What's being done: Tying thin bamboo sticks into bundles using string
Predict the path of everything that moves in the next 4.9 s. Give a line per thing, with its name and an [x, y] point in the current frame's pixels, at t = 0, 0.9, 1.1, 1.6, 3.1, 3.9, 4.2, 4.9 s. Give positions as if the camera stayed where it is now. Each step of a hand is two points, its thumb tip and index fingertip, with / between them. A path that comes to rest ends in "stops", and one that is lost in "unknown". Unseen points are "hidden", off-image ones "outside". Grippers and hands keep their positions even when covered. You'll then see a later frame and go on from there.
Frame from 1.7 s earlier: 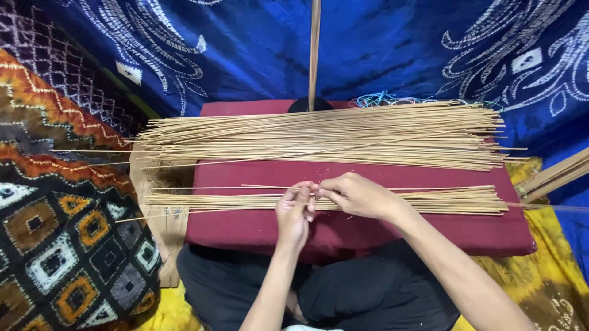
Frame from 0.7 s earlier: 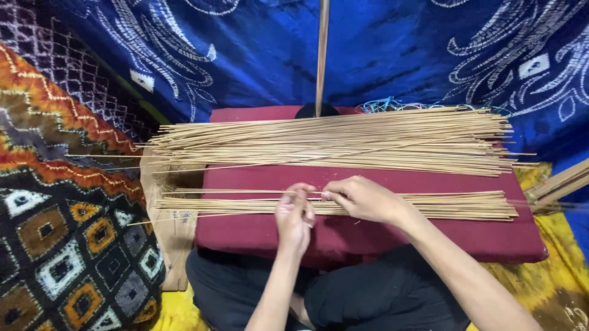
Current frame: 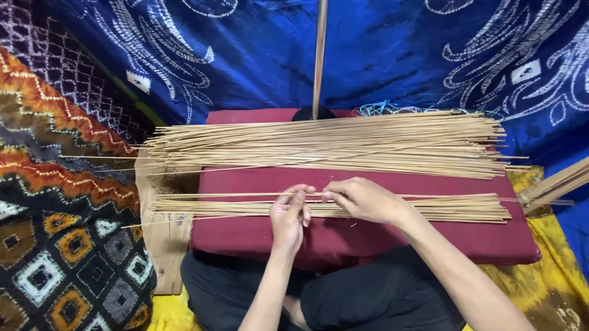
single thin bamboo stick: [364, 196] [325, 191] [307, 187] [288, 184] [234, 195] [225, 190] [212, 193] [193, 195]
left hand: [300, 190]/[303, 186] [294, 184]/[299, 181] [308, 182]/[313, 180] [307, 180]/[312, 177] [310, 184]/[314, 180] [311, 180]/[315, 177] [310, 183]/[314, 178] [304, 182]/[306, 178]
right hand: [330, 195]/[338, 203] [336, 194]/[348, 205] [334, 189]/[344, 197] [332, 186]/[345, 194] [332, 190]/[344, 200] [336, 186]/[348, 197] stops

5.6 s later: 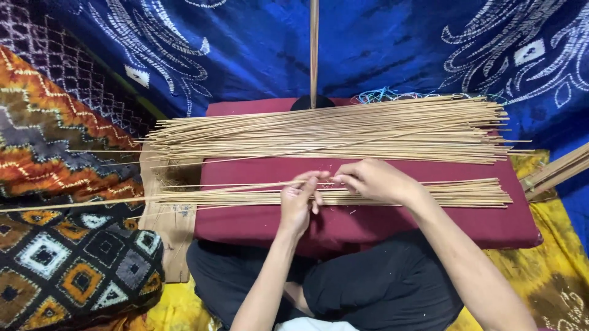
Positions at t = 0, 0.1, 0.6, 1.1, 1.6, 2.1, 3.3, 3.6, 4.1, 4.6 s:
single thin bamboo stick: [173, 195] [169, 190] [158, 188] [157, 187] [156, 189] [157, 195] [189, 196] [198, 195] [233, 198] [235, 217]
left hand: [313, 175]/[318, 172] [308, 174]/[312, 170] [310, 172]/[314, 168] [314, 171]/[318, 168] [317, 173]/[324, 171] [326, 177]/[333, 171] [316, 181]/[318, 180] [311, 184]/[312, 189] [318, 186]/[324, 188] [328, 195]/[334, 198]
right hand: [341, 178]/[351, 189] [344, 176]/[353, 189] [344, 176]/[353, 188] [339, 180]/[339, 185] [342, 171]/[353, 188] [350, 172]/[365, 185] [355, 180]/[348, 183] [362, 177]/[356, 180] [353, 183]/[350, 188] [346, 194]/[343, 200]

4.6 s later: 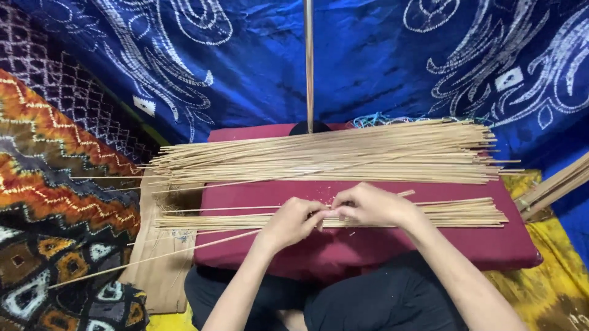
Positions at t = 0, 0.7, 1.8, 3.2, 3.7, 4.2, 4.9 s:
single thin bamboo stick: [235, 237] [279, 213] [362, 220] [411, 211] [427, 198] [445, 200] [461, 218]
left hand: [325, 214]/[331, 216] [312, 210]/[315, 211] [322, 226]/[326, 227] [309, 216]/[314, 219] [316, 221]/[319, 226] [313, 220]/[317, 223] [315, 222]/[318, 228]
right hand: [342, 212]/[339, 218] [358, 205]/[352, 212] [349, 227]/[344, 236] [345, 213]/[343, 223] [337, 219]/[332, 227] [343, 217]/[340, 227] [342, 221]/[337, 231]

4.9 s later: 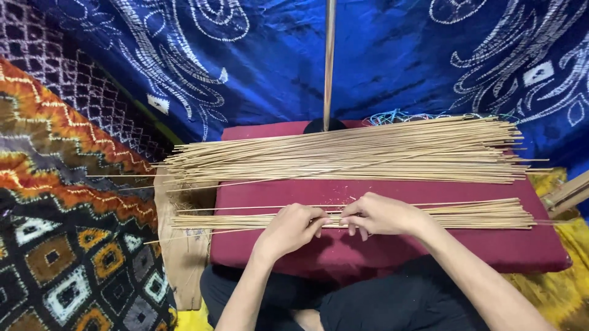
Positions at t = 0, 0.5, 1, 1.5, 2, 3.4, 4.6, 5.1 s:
single thin bamboo stick: [479, 221] [494, 206] [495, 209] [457, 202] [464, 203] [466, 201] [401, 203] [357, 205]
left hand: [324, 221]/[326, 227] [321, 216]/[327, 221] [272, 191]/[279, 193] [277, 194]/[292, 199] [282, 206]/[291, 215] [309, 203]/[323, 210] [304, 198]/[317, 205] [309, 200]/[322, 206]
right hand: [352, 220]/[346, 230] [357, 212]/[352, 226] [354, 203]/[353, 215] [350, 203]/[341, 205] [355, 209]/[349, 209] [351, 210]/[341, 215] stops

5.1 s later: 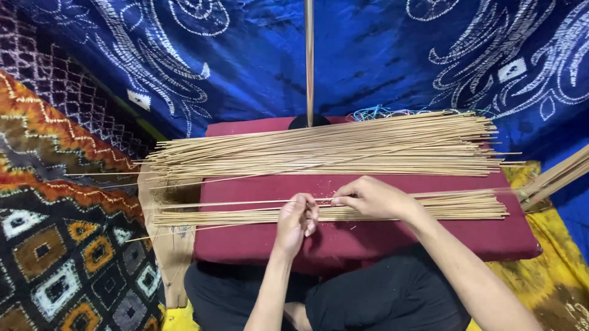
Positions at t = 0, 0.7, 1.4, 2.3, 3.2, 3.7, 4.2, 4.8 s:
single thin bamboo stick: [345, 199] [308, 197] [276, 207] [243, 202] [230, 201] [200, 215] [181, 212] [170, 216]
left hand: [298, 194]/[311, 200] [290, 193]/[303, 197] [309, 195]/[321, 201] [310, 188]/[321, 196] [308, 186]/[323, 192] [315, 191]/[330, 199] [324, 194]/[338, 201] [318, 193]/[332, 199]
right hand: [341, 201]/[333, 207] [348, 198]/[341, 205] [344, 200]/[341, 207] [349, 196]/[351, 206] [353, 195]/[363, 206] [346, 201]/[357, 210] [344, 202]/[357, 213] [351, 200]/[357, 210]

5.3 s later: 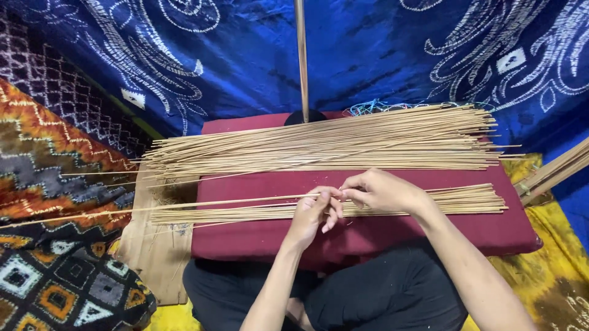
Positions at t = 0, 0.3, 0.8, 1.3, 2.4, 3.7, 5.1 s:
single thin bamboo stick: [164, 207] [163, 211] [156, 217] [165, 212] hidden hidden hidden
small bundle of bamboo sticks: [326, 208] [326, 208] [326, 208] [326, 208] [319, 206] [336, 190] [306, 203]
left hand: [325, 188]/[339, 193] [326, 184]/[336, 192] [314, 182]/[333, 177] [306, 198]/[312, 182] [301, 196]/[305, 198] [325, 196]/[313, 197] [394, 210]/[373, 199]
right hand: [348, 196]/[354, 207] [358, 188]/[358, 202] [347, 188]/[338, 188] [354, 179]/[353, 192] [366, 214]/[358, 179] [366, 196]/[367, 190] [509, 175]/[445, 154]

